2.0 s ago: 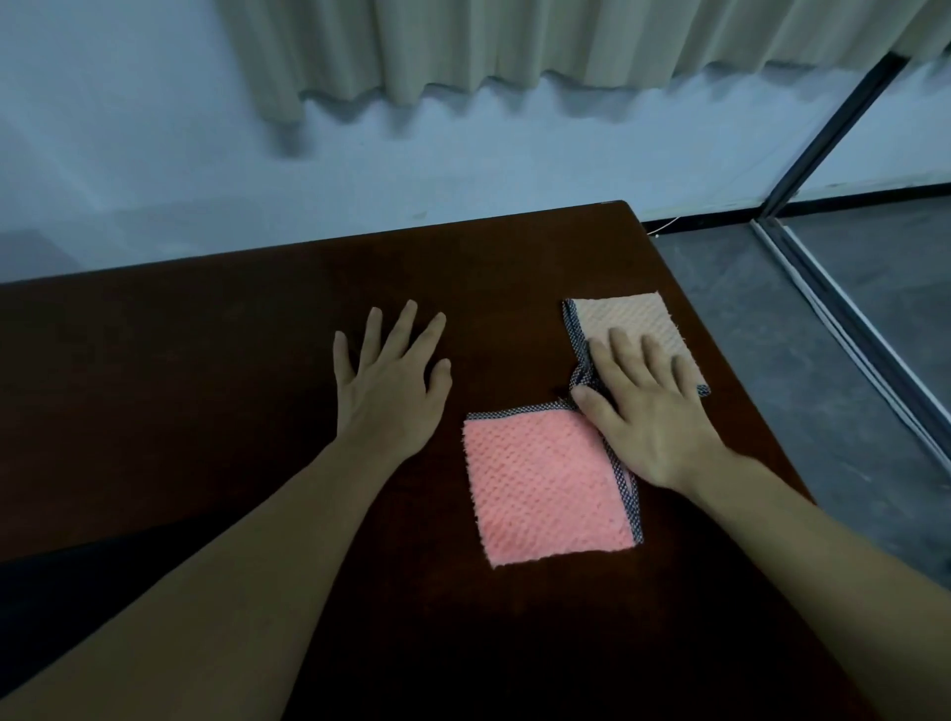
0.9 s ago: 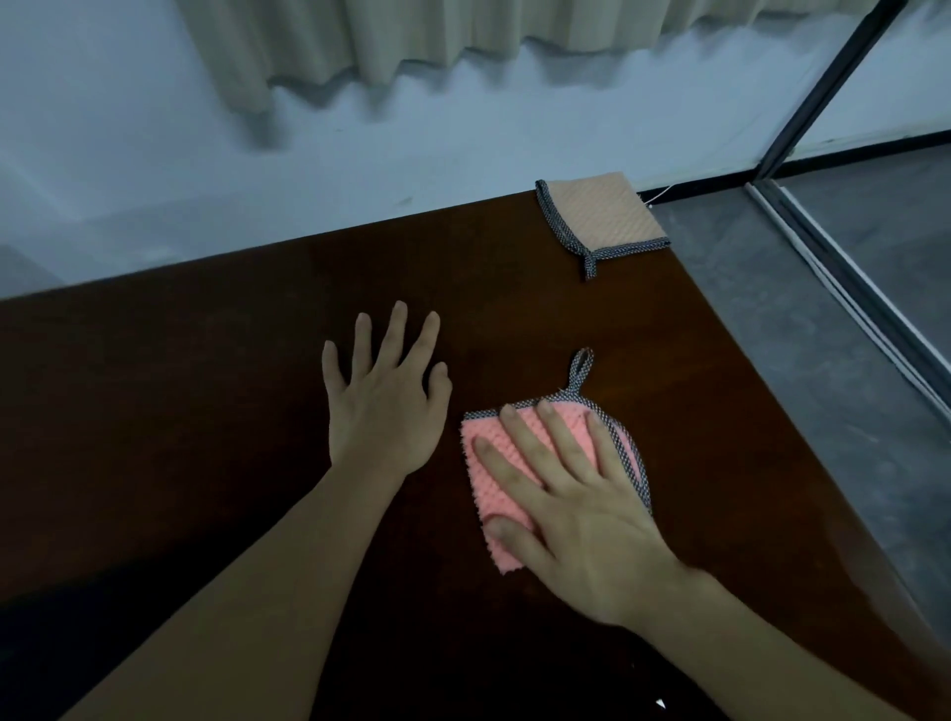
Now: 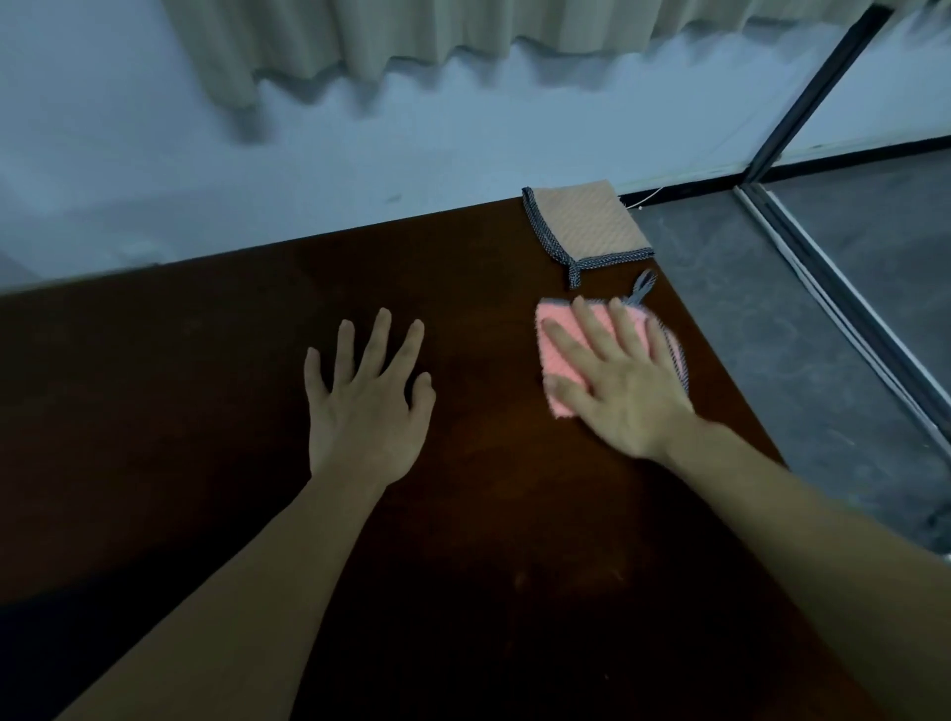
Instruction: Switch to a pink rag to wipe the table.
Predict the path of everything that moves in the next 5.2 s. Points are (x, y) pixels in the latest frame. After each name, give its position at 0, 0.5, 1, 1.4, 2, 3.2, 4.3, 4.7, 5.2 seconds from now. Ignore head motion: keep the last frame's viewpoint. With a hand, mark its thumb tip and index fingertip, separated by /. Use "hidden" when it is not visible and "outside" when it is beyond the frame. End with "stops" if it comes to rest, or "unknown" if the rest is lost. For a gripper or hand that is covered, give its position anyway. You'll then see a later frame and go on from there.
pink rag with checkered trim: (611, 355) (642, 412) (655, 380) (654, 395) (677, 452) (695, 473) (700, 463) (662, 588) (663, 485)
left hand: (424, 369)/(413, 312) (424, 370)/(413, 314) (425, 371)/(416, 317) (421, 374)/(413, 319) (423, 372)/(415, 319) (475, 426)/(474, 366) (473, 424)/(473, 364) (472, 433)/(480, 373) (398, 513)/(419, 449)
right hand: (553, 373)/(550, 312) (595, 444)/(575, 374) (600, 393)/(589, 332) (585, 414)/(585, 344) (623, 460)/(605, 389) (636, 482)/(625, 406) (633, 465)/(632, 392) (582, 593)/(583, 503) (591, 476)/(605, 410)

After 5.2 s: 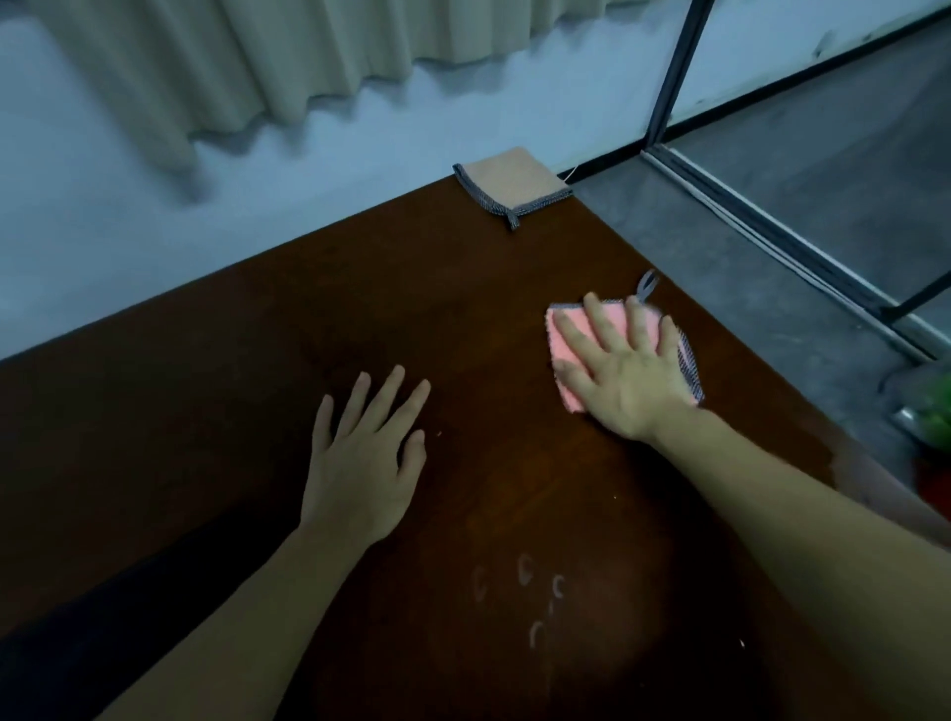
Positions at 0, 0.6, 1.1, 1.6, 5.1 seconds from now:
pink rag with checkered trim: (621, 355) (626, 347) (573, 449) (493, 507) hidden
left hand: (417, 423)/(420, 375) (416, 425)/(420, 374) (410, 426)/(415, 375) (336, 456)/(344, 403) unknown
right hand: (562, 356)/(561, 310) (565, 344)/(568, 301) (516, 460)/(504, 395) (425, 539)/(414, 475) unknown

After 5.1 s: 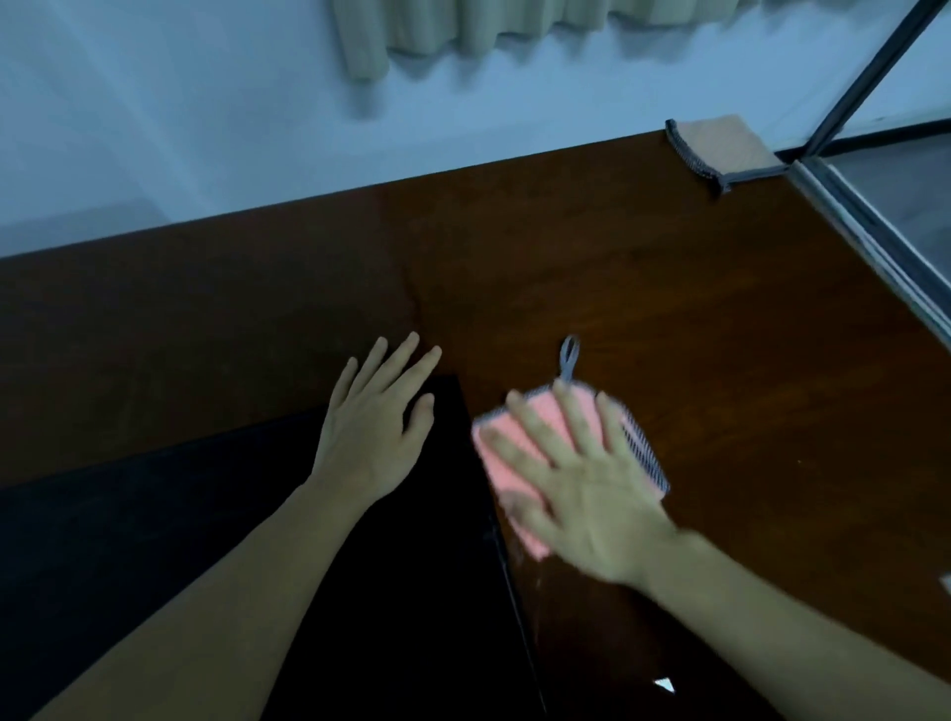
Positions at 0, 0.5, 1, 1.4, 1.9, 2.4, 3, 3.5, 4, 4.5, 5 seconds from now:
pink rag with checkered trim: hidden hidden (482, 522) (511, 374) (447, 596) (455, 410) (403, 434) (304, 652) (335, 440) (287, 550) (199, 606)

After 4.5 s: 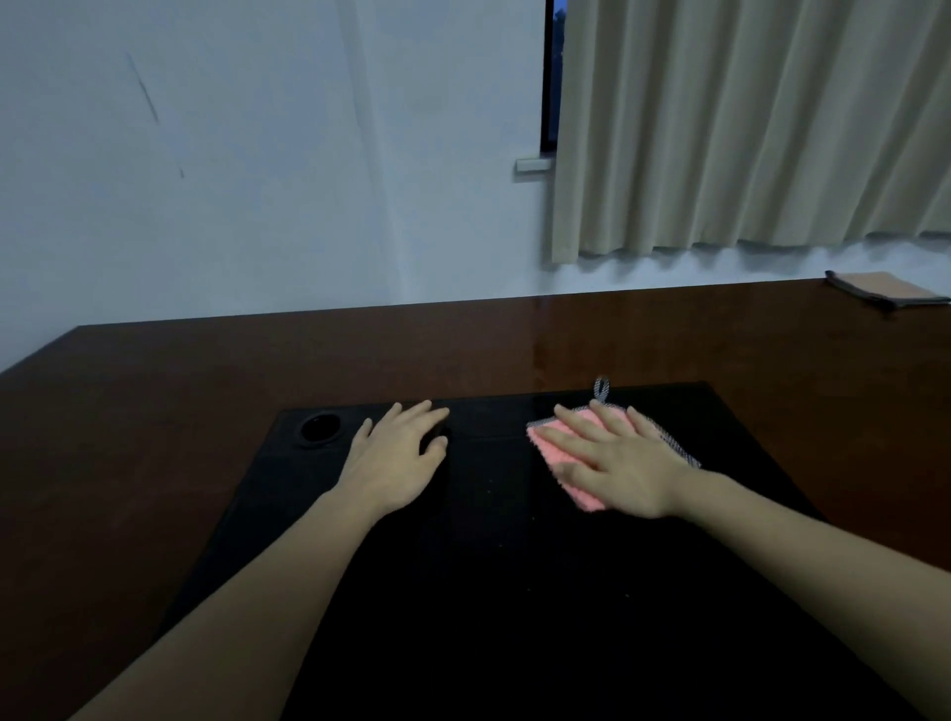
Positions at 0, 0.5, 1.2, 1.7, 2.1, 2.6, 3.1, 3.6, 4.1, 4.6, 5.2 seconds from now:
pink rag with checkered trim: (606, 453) (559, 463) (522, 434) (495, 431) (456, 457) (427, 411) (394, 485) (393, 416) (369, 486) (358, 480) (270, 492)
left hand: (443, 431)/(447, 402) (429, 441)/(432, 410) (421, 439)/(423, 403) (351, 445)/(352, 414) (341, 441)/(337, 404) (345, 442)/(336, 407) (260, 459)/(260, 423) (253, 468)/(254, 432) (282, 489)/(290, 440) (391, 479)/(389, 432) (302, 489)/(308, 442)
right hand: (558, 461)/(537, 421) (509, 478)/(489, 435) (471, 444)/(460, 408) (448, 440)/(436, 405) (404, 477)/(390, 438) (380, 420)/(373, 391) (343, 509)/(328, 469) (344, 423)/(344, 392) (372, 478)/(368, 436) (438, 458)/(433, 424) (366, 422)/(365, 402)

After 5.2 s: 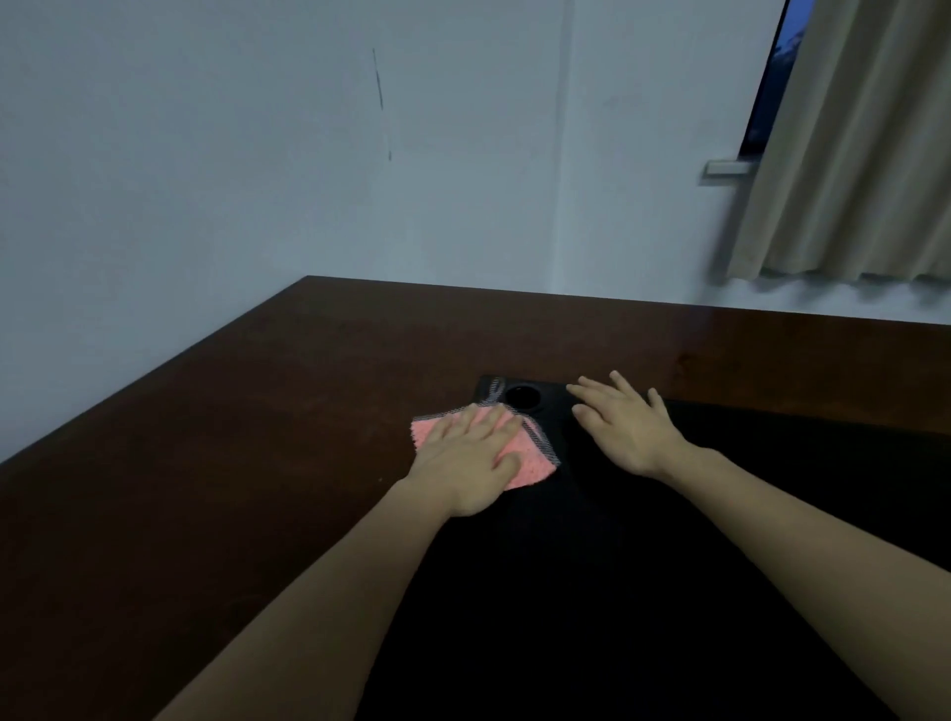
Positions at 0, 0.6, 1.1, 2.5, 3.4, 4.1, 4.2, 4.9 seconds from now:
pink rag with checkered trim: (483, 444) (463, 440) (450, 398) (394, 440) (411, 437) (430, 427) (428, 410) (384, 423)
left hand: (514, 448)/(516, 408) (493, 441)/(491, 404) (487, 395)/(476, 364) (438, 449)/(437, 407) (461, 443)/(451, 400) (482, 435)/(464, 392) (480, 410)/(457, 376) (435, 424)/(422, 387)
right hand: (576, 401)/(567, 383) (551, 396)/(543, 382) (528, 411)/(520, 391) (509, 423)/(502, 392) (511, 421)/(502, 391) stops

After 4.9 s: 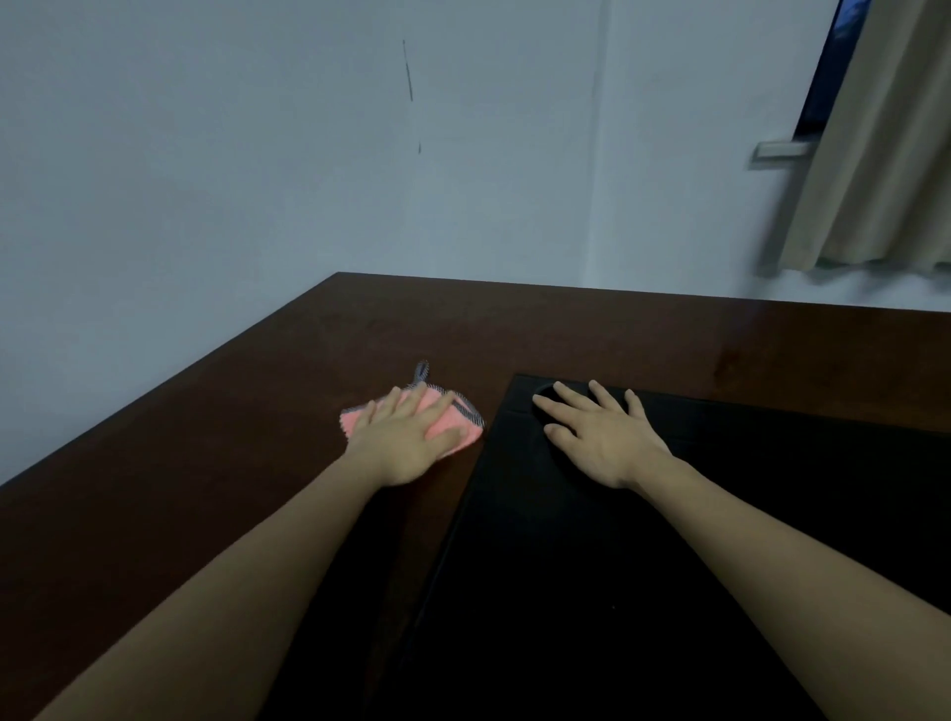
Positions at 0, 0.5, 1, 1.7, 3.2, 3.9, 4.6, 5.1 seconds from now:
pink rag with checkered trim: (412, 424) (406, 494) (391, 407) (369, 401) (331, 402) (325, 413) (268, 419) (272, 471)
left hand: (464, 426)/(451, 387) (446, 519)/(458, 455) (438, 408)/(428, 375) (420, 401)/(407, 372) (382, 394)/(367, 369) (375, 410)/(362, 378) (312, 413)/(309, 384) (305, 487)/(329, 436)
right hand: (548, 420)/(535, 391) (530, 419)/(525, 387) (487, 420)/(487, 393) (487, 419)/(487, 392) (487, 420)/(485, 392) (487, 422)/(486, 394) (386, 423)/(388, 398) (383, 422)/(385, 397)

